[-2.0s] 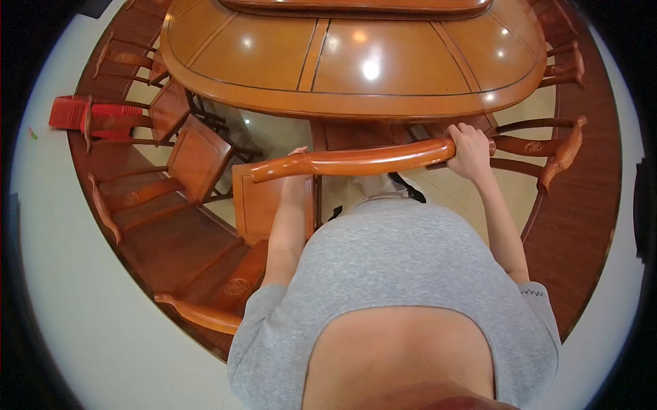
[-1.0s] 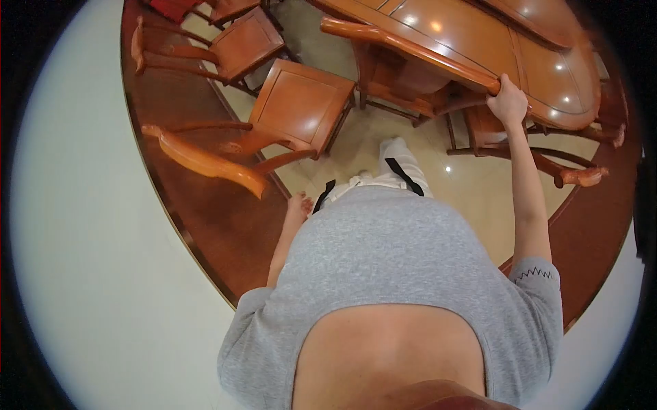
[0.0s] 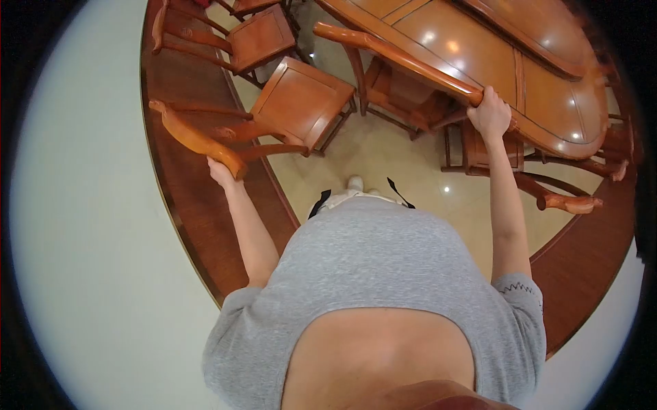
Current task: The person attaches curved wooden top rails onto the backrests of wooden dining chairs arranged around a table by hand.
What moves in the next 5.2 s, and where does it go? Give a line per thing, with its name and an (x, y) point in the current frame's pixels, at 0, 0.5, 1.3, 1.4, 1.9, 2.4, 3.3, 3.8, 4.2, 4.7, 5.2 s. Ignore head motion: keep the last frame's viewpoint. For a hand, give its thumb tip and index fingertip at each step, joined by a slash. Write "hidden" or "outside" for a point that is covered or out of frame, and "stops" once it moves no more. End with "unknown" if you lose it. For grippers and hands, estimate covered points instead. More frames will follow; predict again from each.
reddish-brown wooden dining chair: (409, 87) (411, 94) (410, 85) (412, 86) (421, 103) stops
wooden dining chair with orange top rail: (267, 125) (272, 129) (263, 134) (261, 134) (264, 141) (285, 145) (276, 144) stops
left hand: (209, 154)/(218, 147) (217, 148)/(224, 151) (216, 146)/(220, 150) (216, 148)/(218, 150) (226, 157)/(233, 154) (217, 140)/(203, 139) (230, 129)/(229, 130) (208, 133)/(204, 131) (211, 135)/(209, 133) (209, 135)/(207, 135) (213, 138)/(211, 137)
right hand: (477, 104)/(485, 98) (476, 105)/(485, 98) (467, 102)/(484, 96) (449, 95)/(473, 84) (239, 186)/(243, 161) (277, 183)/(283, 170) (276, 192)/(280, 179) (270, 193)/(274, 175) (273, 195)/(276, 174) (274, 194)/(277, 173) (275, 198)/(283, 174)

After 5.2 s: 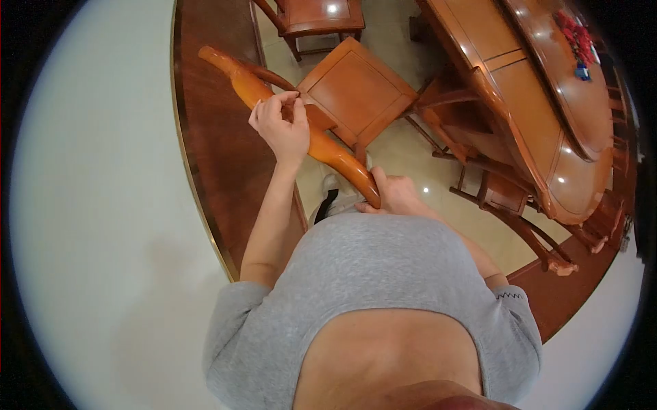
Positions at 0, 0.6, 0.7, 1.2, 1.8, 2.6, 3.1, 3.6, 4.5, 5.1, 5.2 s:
wooden dining chair with orange top rail: (326, 118) (324, 119) (314, 115) (317, 115) (326, 103) (381, 41) (399, 34) (381, 46) (366, 56) (410, 57) (411, 56)
left hand: (298, 101)/(296, 98) (231, 99)/(246, 95) (236, 90)/(252, 86) (260, 74)/(268, 71) (278, 53)/(270, 49) (307, 10)/(302, 8) (303, 13)/(312, 19) (324, 31)/(324, 39) (314, 39)/(311, 44) (353, 19)/(352, 25) (351, 22)/(351, 28)
right hand: (363, 209)/(377, 181) (363, 206)/(375, 176) (365, 202)/(378, 176) (367, 200)/(378, 185) (381, 188)/(390, 163) (502, 92)/(500, 90) (520, 90)/(515, 92) (524, 106)/(511, 95) (494, 159)/(487, 153) (509, 157)/(503, 152) (511, 153)/(505, 149)

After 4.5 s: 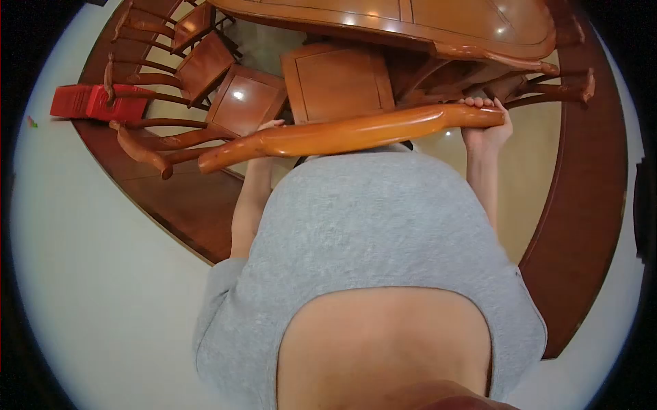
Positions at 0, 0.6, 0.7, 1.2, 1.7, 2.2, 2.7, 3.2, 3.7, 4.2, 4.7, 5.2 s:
wooden dining chair with orange top rail: (343, 119) (356, 100) (355, 101) (354, 93) (354, 89) (353, 98) (360, 124) (373, 142) (400, 170) (409, 174) (403, 167) (403, 168)
left hand: (285, 138)/(288, 144) (293, 97)/(298, 102) (294, 100)/(300, 105) (290, 93)/(299, 99) (293, 92)/(299, 97) (292, 98)/(297, 103) (301, 125)/(306, 130) (315, 147)/(320, 153) (352, 178)/(357, 183) (369, 189)/(380, 191) (357, 176)/(361, 181) (355, 178)/(358, 181)
right hand: (496, 102)/(490, 104) (498, 85)/(493, 87) (497, 80)/(492, 82) (490, 65)/(484, 66) (487, 65)/(480, 65) (487, 64)/(482, 66) (497, 109)/(492, 110) (513, 148)/(508, 148) (531, 173)/(528, 174) (534, 174)/(531, 176) (533, 166)/(530, 168) (534, 166)/(530, 166)

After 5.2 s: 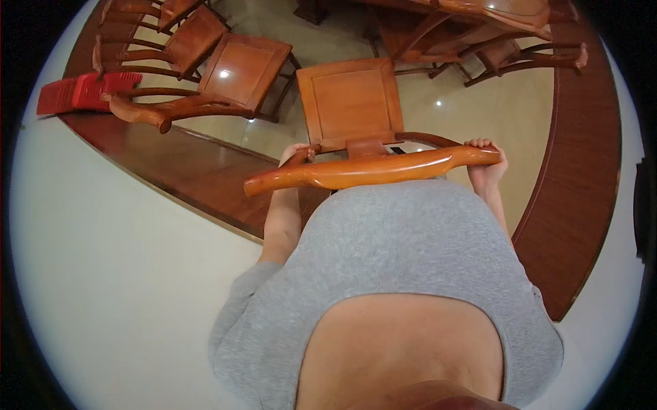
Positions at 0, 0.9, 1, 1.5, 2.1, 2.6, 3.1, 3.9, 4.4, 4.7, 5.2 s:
reddish-brown wooden dining chair: (437, 39) (437, 39) (437, 39) (437, 39) (437, 39) (478, 26) (473, 37) (472, 72) (474, 97) (477, 108) (484, 110)
wooden dining chair with orange top rail: (361, 139) (359, 137) (358, 137) (369, 76) stops
left hand: (308, 147)/(311, 149) (303, 148)/(315, 152) (316, 148)/(327, 153) (441, 145)/(437, 151) (445, 89)/(433, 94) outside/(435, 0) (458, 2)/(450, 5) (486, 99)/(485, 100) (492, 148)/(488, 147) (501, 160)/(497, 160) (508, 149)/(505, 150)
right hand: (494, 144)/(487, 144) (491, 143)/(479, 143) (492, 143)/(479, 142) (510, 174)/(508, 171) (540, 121)/(538, 118) (557, 34)/(559, 27) (539, 39)/(541, 30) (549, 116)/(545, 104) (550, 149)/(547, 138) (552, 162)/(550, 152) (563, 158)/(560, 149)

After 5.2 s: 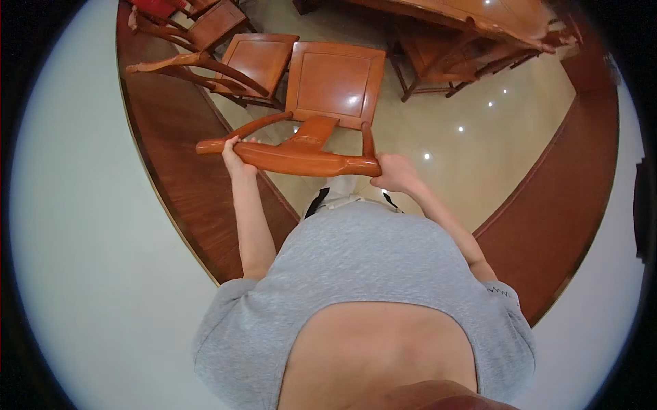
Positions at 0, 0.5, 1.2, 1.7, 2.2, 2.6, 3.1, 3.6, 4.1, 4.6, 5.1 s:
reddish-brown wooden dining chair: (321, 118) (330, 131) (332, 130) (333, 132) (354, 125) stops
glossy orange-brown wooden dining chair: (447, 53) (447, 53) (447, 53) (447, 53) (447, 53) (447, 53) (455, 72) (450, 83) (446, 82) (448, 71) (452, 77)
left hand: (235, 137)/(239, 139) (248, 124)/(248, 127) (247, 115)/(250, 120) (246, 114)/(250, 120) (383, 57)/(361, 45) (472, 33)/(479, 16) (466, 34)/(462, 50) (468, 51)/(473, 55) (458, 54)/(463, 60) (466, 44)/(465, 47) (477, 50)/(474, 52)
right hand: (378, 180)/(381, 168) (391, 171)/(393, 167) (386, 177)/(395, 165) (391, 178)/(401, 166) (495, 147)/(496, 146) (521, 139)/(520, 142) (544, 41)/(546, 40) (528, 42)/(530, 44) (545, 50)/(546, 59) (547, 51)/(549, 61) (551, 54)/(551, 60)

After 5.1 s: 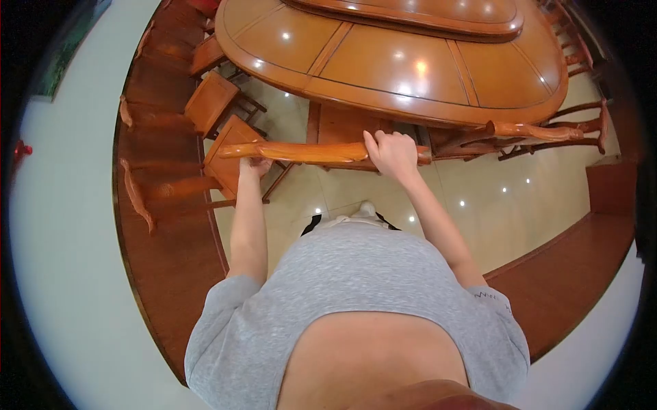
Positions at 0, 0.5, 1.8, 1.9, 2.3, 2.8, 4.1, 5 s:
glossy orange-brown wooden dining chair: (347, 146) (347, 161) (349, 209) (349, 208) (344, 207) (343, 205) (348, 198) (346, 199)
left hand: (252, 139)/(258, 140) (260, 168)/(271, 168) (262, 253)/(279, 249) (261, 253)/(277, 249) (259, 252)/(273, 249) (255, 254)/(270, 252) (255, 243)/(263, 247) (257, 237)/(263, 239)
right hand: (368, 135)/(383, 146) (373, 178)/(385, 186) (355, 279)/(365, 281) (352, 278)/(364, 281) (349, 282)/(361, 284) (346, 281)/(357, 281) (348, 262)/(360, 262) (348, 260)/(358, 259)

